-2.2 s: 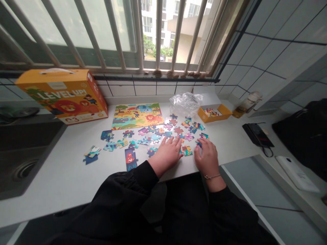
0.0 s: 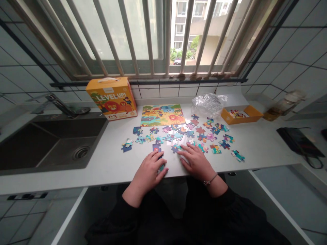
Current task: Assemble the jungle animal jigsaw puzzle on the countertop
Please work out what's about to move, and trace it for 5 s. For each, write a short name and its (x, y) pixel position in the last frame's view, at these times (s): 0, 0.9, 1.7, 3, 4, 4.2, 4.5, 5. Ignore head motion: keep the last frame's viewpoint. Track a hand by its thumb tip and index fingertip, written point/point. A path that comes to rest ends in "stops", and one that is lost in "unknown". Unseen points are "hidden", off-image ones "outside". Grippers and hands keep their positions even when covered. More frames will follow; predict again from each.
left hand: (166, 169)/(166, 164) (156, 183)/(152, 151) (154, 173)/(155, 156) (154, 171)/(156, 156) (154, 171)/(155, 156) (154, 171)/(155, 156) (154, 171)/(155, 156) (153, 168)/(152, 154)

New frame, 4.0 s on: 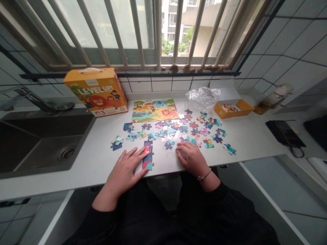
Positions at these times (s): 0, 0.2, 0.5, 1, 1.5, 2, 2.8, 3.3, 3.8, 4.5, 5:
dark navy edge puzzle piece: (117, 146) (117, 146) (117, 146) (117, 146) (119, 145) (116, 144) (117, 146) (122, 148) (122, 149) (138, 155) (153, 138)
left hand: (147, 169)/(148, 154) (147, 169)/(148, 153) (147, 169)/(148, 154) (145, 166)/(145, 152) (128, 149)/(121, 142) (114, 147)/(108, 143) (119, 148)/(115, 145) (120, 152)/(123, 145) (128, 150)/(121, 147) (137, 156)/(137, 148) (156, 163)/(155, 152)
right hand: (178, 152)/(176, 152) (179, 152)/(176, 152) (179, 152)/(176, 152) (179, 152)/(176, 152) (179, 152)/(176, 152) (179, 153)/(176, 152) (179, 153)/(176, 152) (179, 153)/(176, 152) (179, 153)/(176, 153) (174, 154)/(170, 152) (153, 136)/(155, 139)

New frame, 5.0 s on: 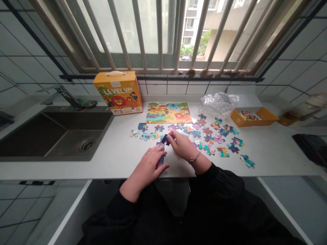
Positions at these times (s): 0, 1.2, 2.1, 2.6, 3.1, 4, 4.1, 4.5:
left hand: (168, 164)/(167, 153) (168, 177)/(167, 161) (162, 164)/(166, 151) (162, 165)/(166, 154) (154, 155)/(149, 164) stops
right hand: (167, 138)/(167, 141) (160, 136)/(162, 136) (191, 133)/(192, 136) (206, 152)/(207, 156) stops

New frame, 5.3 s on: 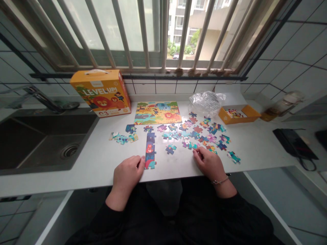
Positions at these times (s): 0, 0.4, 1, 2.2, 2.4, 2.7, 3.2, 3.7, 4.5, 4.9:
light blue leafy corner puzzle piece: (122, 140) (122, 140) (124, 140) (150, 173) (150, 174) (150, 174) (151, 174) (151, 173) (152, 173) (149, 168)
left hand: (142, 158)/(139, 168) (142, 159)/(139, 168) (120, 144)/(126, 135) (150, 173)/(149, 168) (148, 174)/(147, 170) (146, 175)/(144, 172) (148, 183)/(149, 178) (147, 181)/(150, 176) (153, 179)/(158, 169) (153, 178)/(158, 170)
right hand: (194, 152)/(196, 157) (194, 152)/(197, 157) (194, 152)/(196, 156) (194, 151)/(197, 156) (194, 152)/(197, 156) (194, 152)/(197, 156) (194, 152)/(197, 156) (194, 152)/(197, 156) (193, 152)/(195, 156) (152, 132)/(153, 131)

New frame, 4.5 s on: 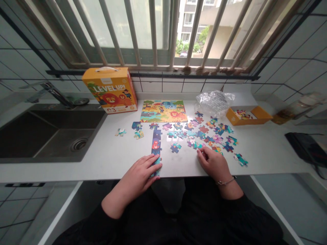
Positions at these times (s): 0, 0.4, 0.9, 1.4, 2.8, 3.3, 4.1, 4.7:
light blue leafy corner puzzle piece: (157, 170) (153, 164) stops
dark blue and orange puzzle piece: (154, 126) (154, 126) (150, 125) (215, 137) (248, 147) stops
dark blue corner puzzle piece: (136, 125) (136, 125) (136, 125) (136, 125) (136, 125) (136, 125) (134, 124) (126, 123)
left hand: (157, 176)/(163, 167) (157, 175)/(163, 167) (156, 175)/(162, 167) (154, 168)/(160, 161) (154, 165)/(157, 161) (154, 166)/(157, 160) (139, 127)/(136, 123) (126, 121)/(124, 121)
right hand: (198, 152)/(200, 156) (158, 130)/(159, 129) (151, 128)/(151, 122) (211, 138)/(213, 132) (253, 149)/(250, 148) (252, 149)/(250, 146) (188, 133)/(186, 133) (194, 132)/(193, 132)

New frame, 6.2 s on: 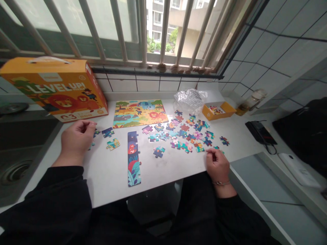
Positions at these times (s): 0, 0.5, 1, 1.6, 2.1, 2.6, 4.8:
right hand: (210, 154)/(207, 153) (211, 154)/(208, 154) (210, 154)/(208, 154) (209, 154)/(208, 154) (209, 154)/(207, 154) (209, 154)/(207, 155) (199, 159)/(199, 158)

